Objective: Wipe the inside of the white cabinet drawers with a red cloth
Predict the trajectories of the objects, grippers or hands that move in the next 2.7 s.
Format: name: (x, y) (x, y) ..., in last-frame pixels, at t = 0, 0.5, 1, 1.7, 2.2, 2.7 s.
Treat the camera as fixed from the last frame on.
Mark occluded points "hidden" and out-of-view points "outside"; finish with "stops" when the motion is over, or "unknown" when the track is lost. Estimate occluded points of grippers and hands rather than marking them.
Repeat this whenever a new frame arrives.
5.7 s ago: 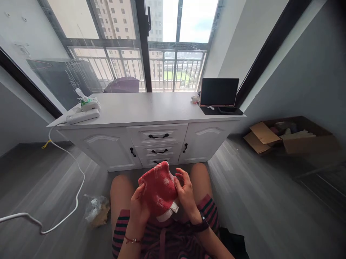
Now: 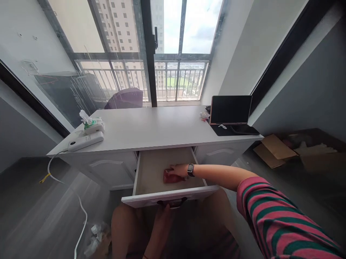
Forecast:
red cloth: hidden hidden (181, 182) (198, 182) (137, 195) (172, 189)

